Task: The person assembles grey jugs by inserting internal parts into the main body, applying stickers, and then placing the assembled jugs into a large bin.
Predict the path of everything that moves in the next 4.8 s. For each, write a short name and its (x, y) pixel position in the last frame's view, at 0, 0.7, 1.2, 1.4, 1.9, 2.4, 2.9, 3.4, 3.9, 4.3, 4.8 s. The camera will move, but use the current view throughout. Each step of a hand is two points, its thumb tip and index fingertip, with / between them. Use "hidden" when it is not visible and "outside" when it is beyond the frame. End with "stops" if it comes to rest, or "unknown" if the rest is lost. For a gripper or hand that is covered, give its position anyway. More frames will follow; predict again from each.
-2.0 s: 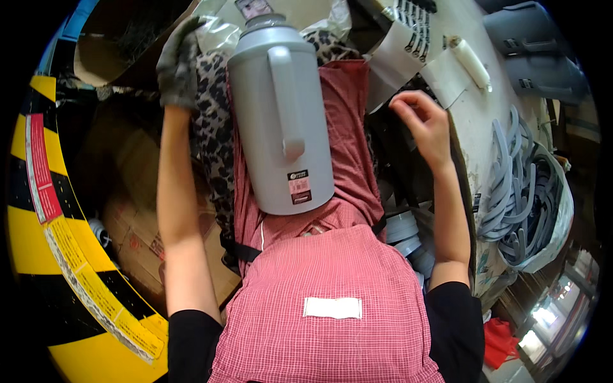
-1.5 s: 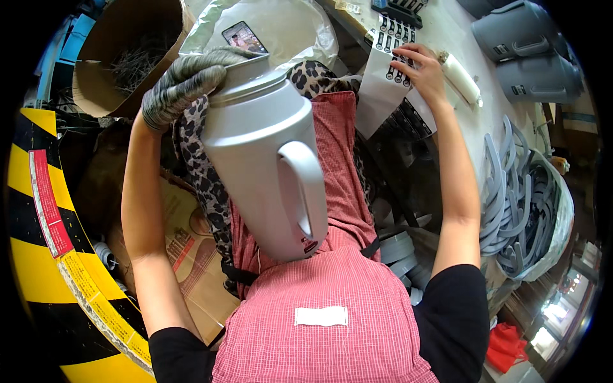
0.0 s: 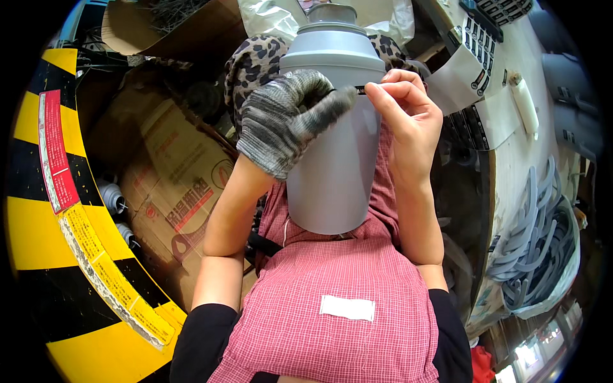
grey plastic jug with labels: (331, 129) (331, 130) (308, 123) (296, 108) (287, 128) (366, 131) (422, 185) (412, 186) (418, 186) (427, 187) (287, 170)
small black sticker: (359, 90) (344, 84) (287, 58) (274, 35) (221, 103) (254, 160) (275, 188) (267, 194) (255, 203) (283, 190) (251, 217)
round grey base cap: hidden hidden hidden (418, 266) (427, 285) (532, 264) (524, 280) (526, 206) (502, 220) (502, 224) (375, 216)
left hand: (346, 94)/(328, 93) (334, 77)/(307, 80) (283, 35)/(281, 9) outside outside (257, 116)/(260, 94) (279, 129)/(281, 106) (168, 261)/(123, 198) (144, 146)/(168, 115) (169, 120)/(199, 99) (157, 120)/(158, 132)
right hand: (369, 90)/(372, 90) (361, 83)/(370, 85) (467, 208)/(466, 201) (441, 260)/(442, 252) (438, 293)/(448, 281) (491, 306)/(532, 262) (467, 324)/(500, 292) (494, 200)/(482, 171) (538, 198)/(532, 132) (537, 198)/(530, 131) (555, 183)/(555, 179)

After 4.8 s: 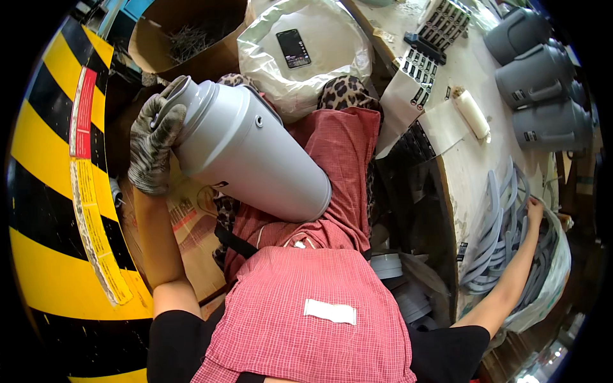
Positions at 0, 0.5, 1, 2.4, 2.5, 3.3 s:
grey plastic jug with labels: (249, 148) (211, 144) (256, 178) (247, 229) (241, 218) (529, 65)
round grey base cap: (319, 198) (295, 140) hidden hidden hidden (484, 84)
curved grey carry handle: hidden (560, 168) (394, 47) (310, 17) outside (515, 30)
left hand: (179, 95)/(175, 107) (171, 177)/(143, 133) (265, 219)/(214, 171) (211, 167)/(233, 129) (196, 148)/(226, 109) (240, 144)/(242, 136)
right hand: (530, 196)/(530, 194) (564, 204)/(577, 211) (421, 108)/(432, 63) (404, 118)/(357, 48) (384, 93)/(340, 25) (527, 88)/(537, 96)

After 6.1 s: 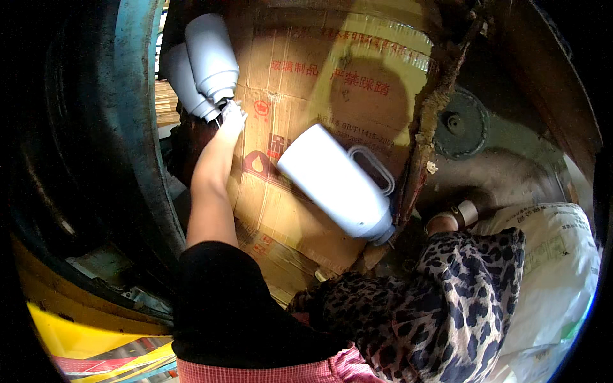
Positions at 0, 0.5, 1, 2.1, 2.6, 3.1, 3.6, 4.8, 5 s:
grey plastic jug body: (337, 184) (337, 184) (337, 184) (337, 184) (337, 184) (333, 201) (324, 315) outside outside
grey plastic jug body: (189, 82) (354, 75) stops
grey plastic jug body: (213, 56) (213, 56) (216, 44) (244, 149) (298, 314) stops
thin grey plastic sprue: (391, 244) (391, 244) (391, 244) (391, 244) (391, 244) hidden hidden (418, 357) (391, 342)
left hand: (230, 93)/(235, 95) (271, 119)/(269, 113) (237, 78)/(228, 79) (275, 174)/(285, 165) (317, 212)/(323, 211) (317, 183)/(311, 176) (325, 327)/(312, 316) outside outside
right hand: outside outside outside outside outside/(458, 381) outside outside/(531, 379) outside outside

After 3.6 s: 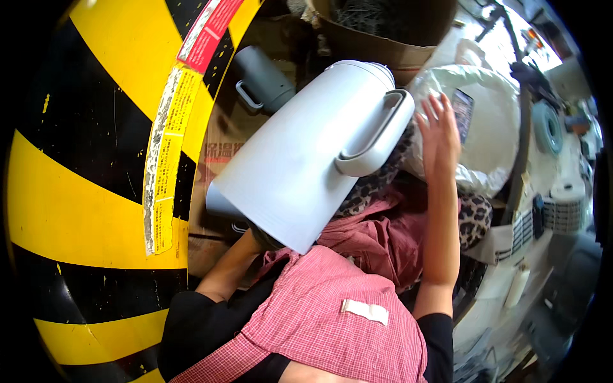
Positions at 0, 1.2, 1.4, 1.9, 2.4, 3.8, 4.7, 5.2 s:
grey plastic jug body: (305, 155) (428, 234) (417, 229) (439, 214) outside (454, 238) (436, 226) (436, 233)
thin grey plastic sprue: hidden (397, 215) (367, 226) (340, 189) hidden hidden hidden hidden
translucent sealing ring: hidden hidden hidden hidden hidden (496, 146) (447, 236) (446, 239)
left hand: (307, 201)/(293, 193) (428, 238)/(486, 178) (421, 238)/(467, 189) (449, 231)/(479, 106) unknown
right hand: (446, 107)/(438, 93) (434, 239)/(452, 222) (411, 246)/(434, 238) (419, 229)/(447, 207) (573, 130)/(579, 116) (496, 143)/(492, 143) (456, 231)/(467, 209) (444, 255)/(446, 252)

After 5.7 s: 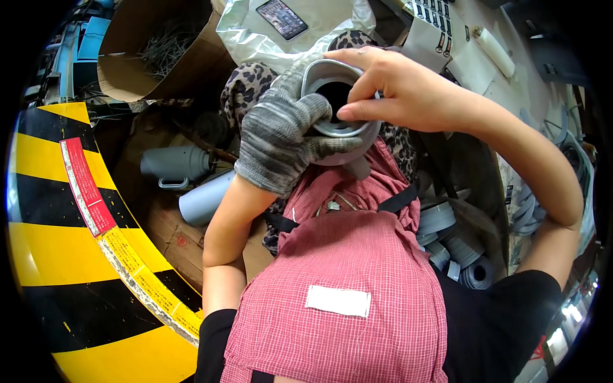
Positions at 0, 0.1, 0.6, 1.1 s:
grey plastic jug body: (337, 113) (337, 113) (349, 130) (464, 91)
translucent sealing ring: (335, 105) (337, 108) (354, 139) hidden
left hand: (340, 129)/(324, 107) (344, 141)/(331, 116) (366, 154)/(361, 96) (353, 172)/(295, 36)
right hand: (346, 113)/(352, 107) (349, 124)/(352, 116) (362, 156)/(369, 147) (524, 152)/(534, 122)

